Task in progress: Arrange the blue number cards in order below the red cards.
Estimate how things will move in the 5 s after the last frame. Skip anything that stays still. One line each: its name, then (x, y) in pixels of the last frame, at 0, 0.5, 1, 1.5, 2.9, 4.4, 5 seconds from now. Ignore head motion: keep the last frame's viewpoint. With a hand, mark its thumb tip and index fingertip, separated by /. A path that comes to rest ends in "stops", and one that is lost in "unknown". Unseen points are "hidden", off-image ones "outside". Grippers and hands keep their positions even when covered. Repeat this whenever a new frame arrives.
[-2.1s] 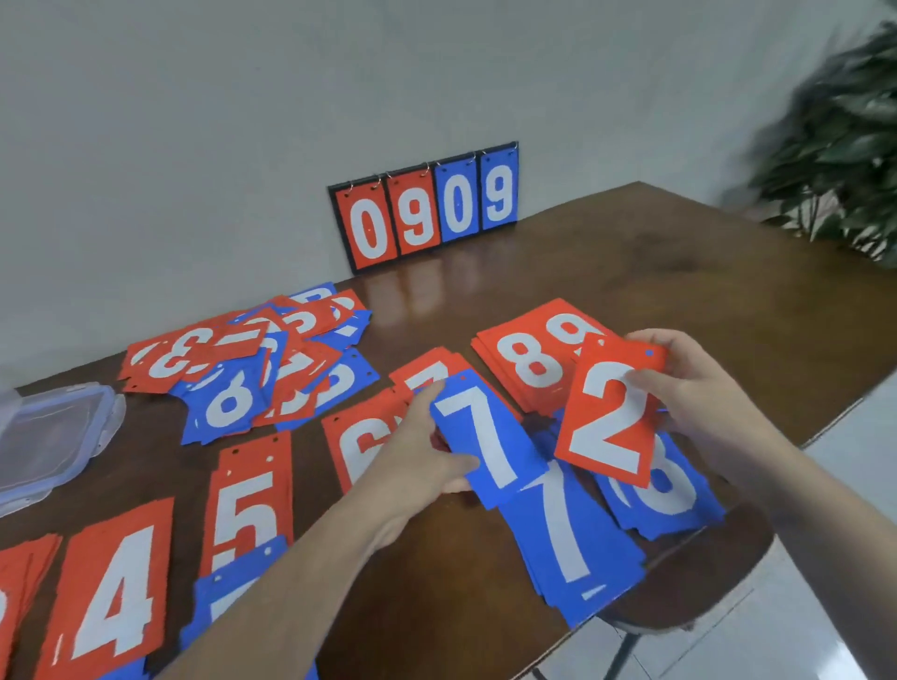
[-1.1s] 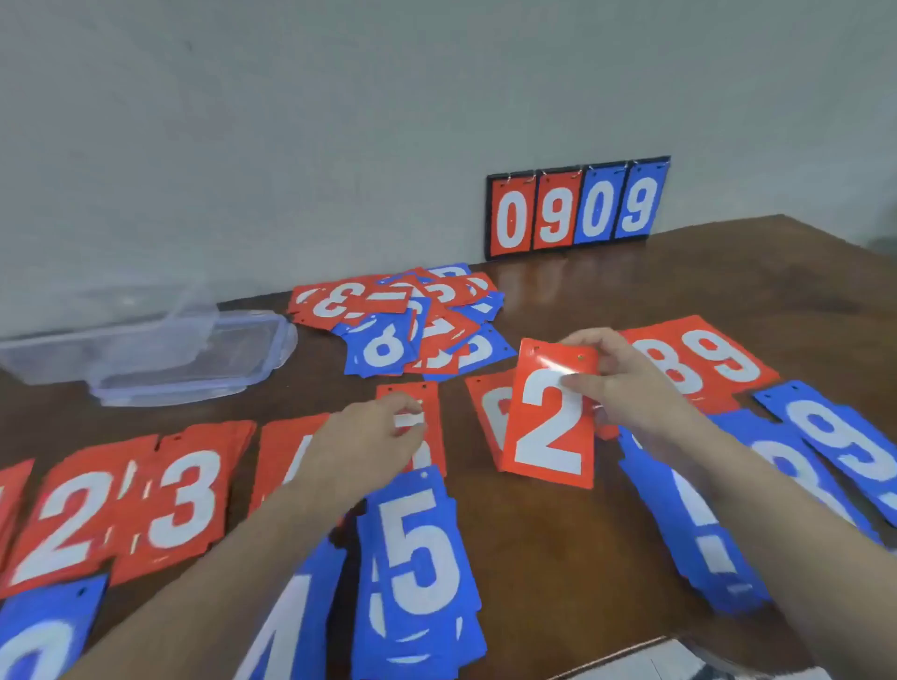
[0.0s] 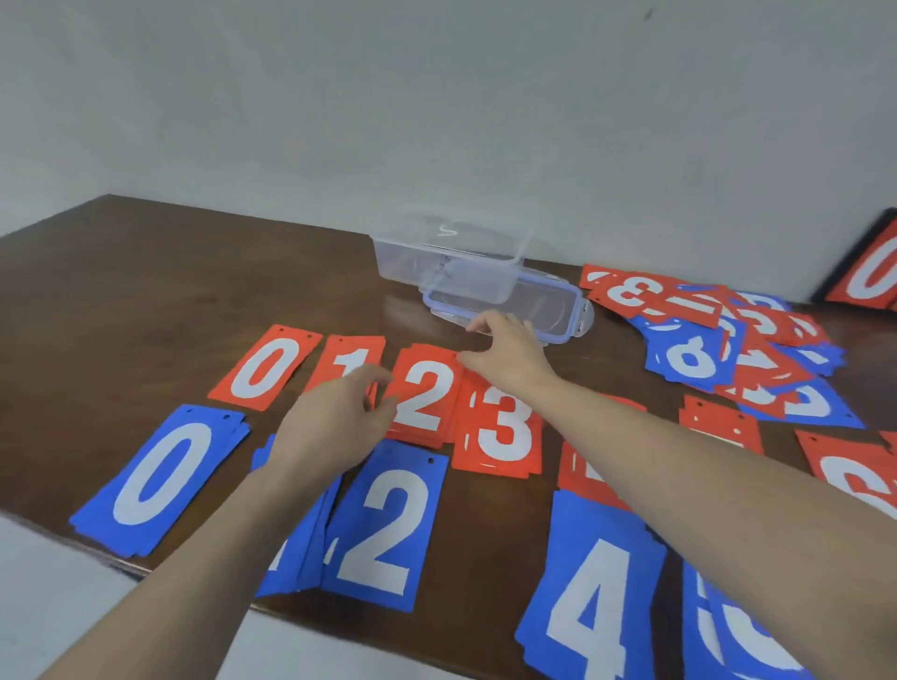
red number 3 card: (635, 292) (635, 292) (635, 292) (638, 290) (567, 355) (283, 424) (489, 408)
red number 1 card: (694, 304) (694, 304) (694, 304) (684, 305) (729, 377) (345, 379) (345, 379)
left hand: (397, 390)/(390, 373) (604, 351)/(603, 339) (646, 307)/(629, 282) (639, 307)/(621, 273) (544, 322)/(564, 311) (264, 370)/(256, 345) (483, 370)/(491, 337)
right hand: (462, 356)/(466, 334) (732, 354)/(725, 367) (723, 308)/(728, 325) (677, 312)/(691, 274) (731, 394)/(789, 326) (387, 327)/(390, 294) (624, 347)/(621, 335)

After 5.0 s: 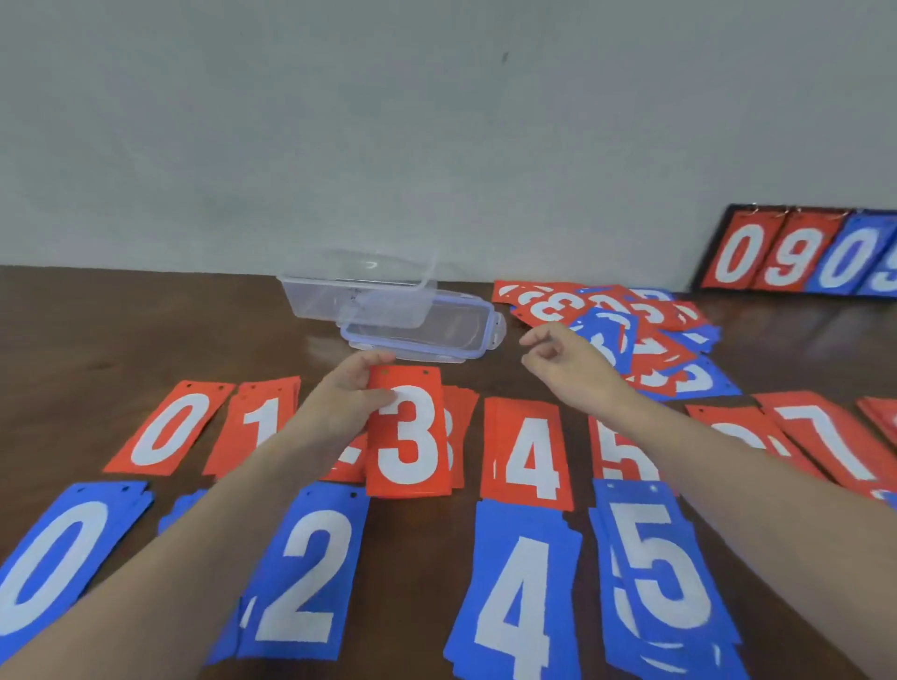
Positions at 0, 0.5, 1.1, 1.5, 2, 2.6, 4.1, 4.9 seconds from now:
red number 3 card: (408, 432) (434, 445) (434, 445) (434, 445) (434, 445) (434, 445) (434, 445) hidden
red number 3 card: (556, 306) (556, 306) (556, 306) (556, 306) (561, 311) (573, 316) (387, 420) (424, 432)
blue number 8 card: (603, 339) (603, 339) (603, 339) (603, 339) (612, 349) (661, 342) (568, 414) (683, 444)
left hand: (394, 395)/(399, 362) (438, 412)/(440, 393) (467, 370)/(473, 355) (552, 320)/(543, 306) (562, 325)/(550, 300) (552, 328)/(560, 293) (370, 392)/(359, 352) (483, 403)/(490, 366)
right hand: (524, 353)/(521, 343) (598, 383)/(594, 368) (617, 356)/(611, 345) (650, 338)/(642, 328) (623, 353)/(609, 352) (651, 357)/(667, 304) (566, 412)/(585, 354) (679, 435)/(701, 379)

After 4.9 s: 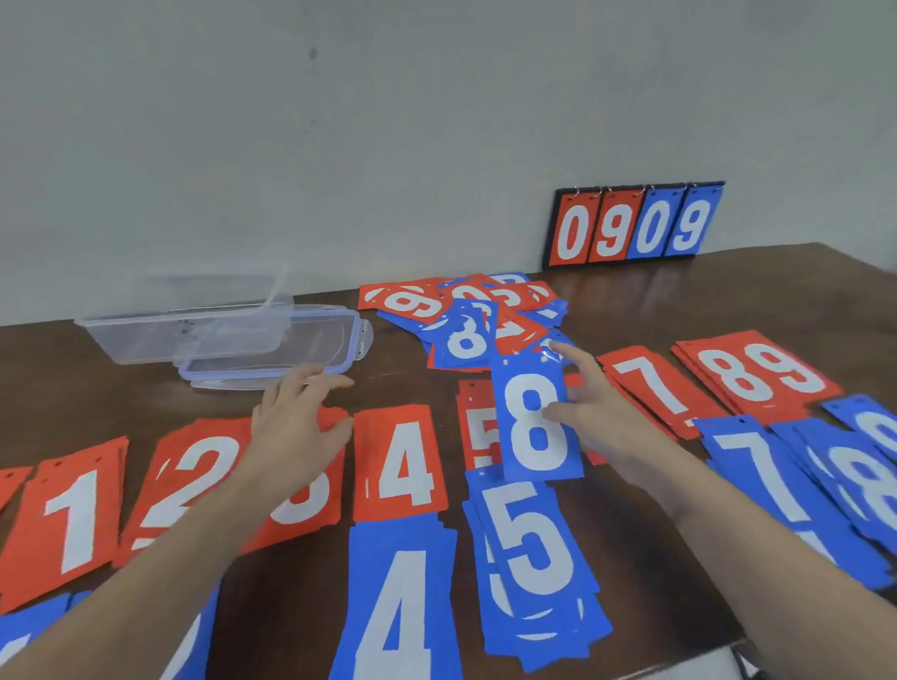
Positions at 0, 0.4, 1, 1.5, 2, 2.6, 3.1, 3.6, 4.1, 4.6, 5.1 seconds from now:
blue number 8 card: (535, 418) (685, 421) outside (862, 485) stops
red number 9 card: (412, 303) (412, 303) (412, 303) (412, 303) (412, 303) (412, 303) (416, 304) (424, 290) (453, 289) (485, 325) (429, 386)
red number 5 card: (506, 296) (506, 296) (506, 296) (506, 296) (506, 296) (506, 296) (516, 297) (545, 288) (602, 288) (623, 324) (573, 368)
left hand: (346, 420)/(349, 380) (505, 394)/(509, 362) (665, 405)/(676, 381) (631, 393)/(630, 369) (486, 362)/(478, 334) (450, 319)/(432, 301) (436, 306)/(407, 291) (436, 294)/(412, 276) (463, 308)/(442, 264) (486, 343)/(465, 275) (421, 397)/(412, 337)
right hand: (531, 411)/(544, 354) (702, 421)/(700, 352) outside (808, 410)/(803, 379) (619, 344)/(607, 332) (530, 299)/(522, 284) (511, 303)/(508, 281) (549, 291)/(547, 272) (613, 282)/(624, 265) (655, 325)/(648, 321) (589, 375)/(582, 358)

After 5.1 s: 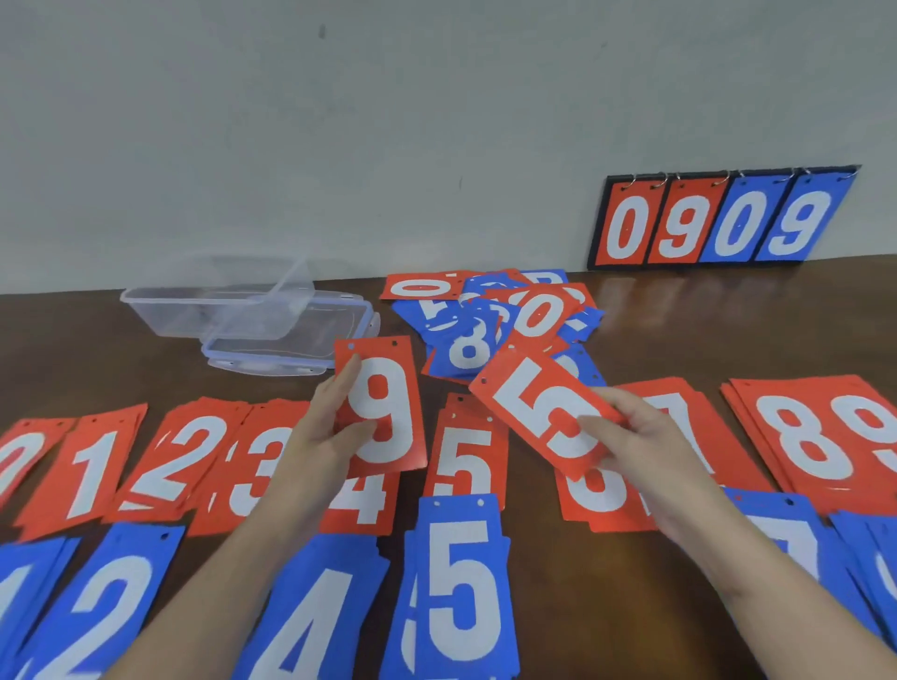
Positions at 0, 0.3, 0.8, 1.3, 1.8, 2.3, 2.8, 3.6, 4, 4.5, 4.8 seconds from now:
red number 9 card: (380, 407) (343, 446) (344, 454) (484, 432) (769, 415) (883, 442) (879, 428) stops
red number 5 card: (548, 408) (527, 411) (465, 443) (464, 450) stops
red number 0 card: (538, 314) (538, 314) (538, 314) (538, 314) (538, 314) (538, 314) (538, 314) (538, 314) (538, 314) (537, 326) (567, 313)
left hand: (372, 417)/(364, 354) (335, 432)/(321, 375) (333, 445)/(301, 371) (470, 393)/(455, 354) (750, 382)/(738, 337) (866, 409)/(869, 371) (737, 371)/(755, 365) (453, 346)/(453, 333) (476, 362)/(477, 318) (480, 368)/(486, 343) (459, 386)/(472, 369)
right hand: (575, 416)/(569, 395) (524, 434)/(543, 403) (467, 436)/(489, 425) (618, 430)/(622, 405) outside outside (856, 417)/(853, 404) (575, 353)/(567, 346) (536, 322)/(545, 295) (528, 337)/(534, 297) (564, 328)/(565, 274)

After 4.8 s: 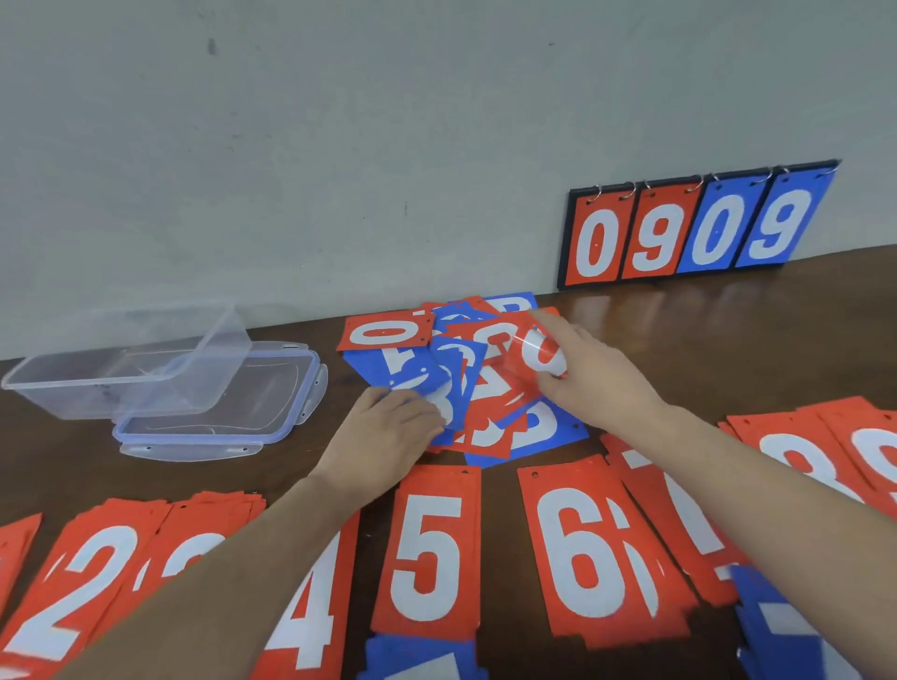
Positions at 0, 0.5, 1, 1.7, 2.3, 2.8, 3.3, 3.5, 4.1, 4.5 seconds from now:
blue number 8 card: (432, 400) (428, 425) (375, 451) (201, 502) outside outside outside (139, 513) (720, 505) outside
red number 0 card: (538, 355) (575, 400) (537, 448) (426, 537) outside outside outside stops
left hand: (422, 448)/(436, 427) (402, 440)/(403, 423) (325, 473)/(303, 423) (166, 533)/(159, 520) outside outside outside (115, 517)/(131, 504) (670, 510)/(662, 417) outside
right hand: (536, 373)/(532, 310) (559, 398)/(581, 352) (546, 398)/(536, 411) (430, 503)/(437, 451) outside outside (132, 468)/(116, 453) (336, 446)/(328, 440) (881, 486)/(878, 479) outside

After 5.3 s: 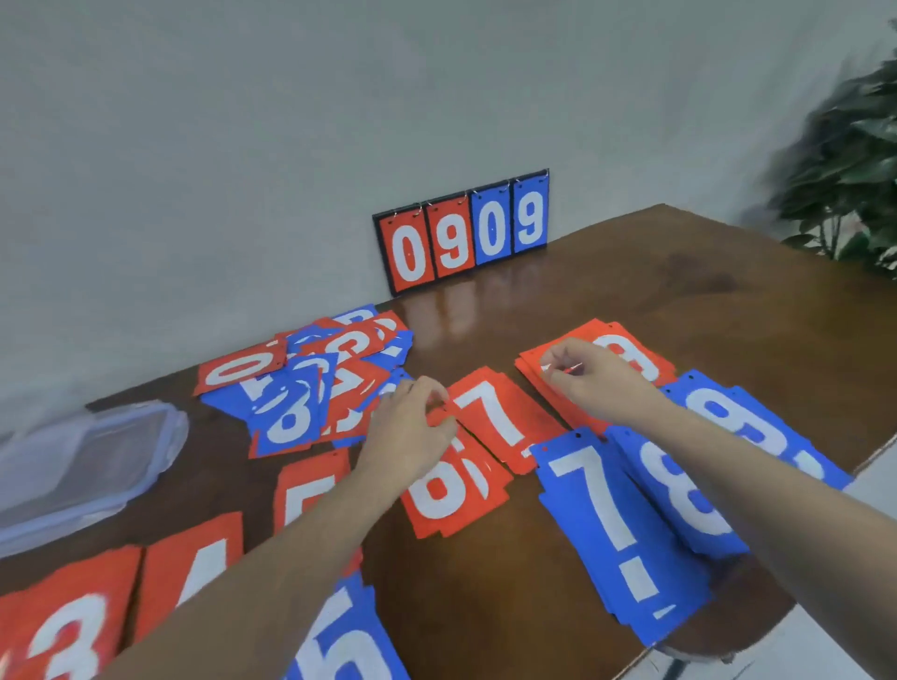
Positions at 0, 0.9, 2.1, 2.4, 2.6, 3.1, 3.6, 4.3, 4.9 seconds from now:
red number 0 card: (240, 367) (240, 367) (284, 385) (260, 392) (236, 406) outside outside outside outside
red number 5 card: (348, 344) (348, 344) (394, 345) (380, 329) (357, 364) (232, 489) (22, 648) outside (226, 496)
left hand: (449, 415)/(447, 399) (251, 391)/(238, 379) (294, 390)/(267, 355) (276, 404)/(233, 353) (255, 433)/(184, 366) (7, 613)/(12, 590) outside outside outside
right hand: (543, 370)/(542, 367) (360, 347)/(354, 344) (384, 348)/(394, 321) (371, 312)/(379, 309) (347, 339)/(351, 328) (210, 467)/(214, 454) outside outside (195, 504)/(196, 429)

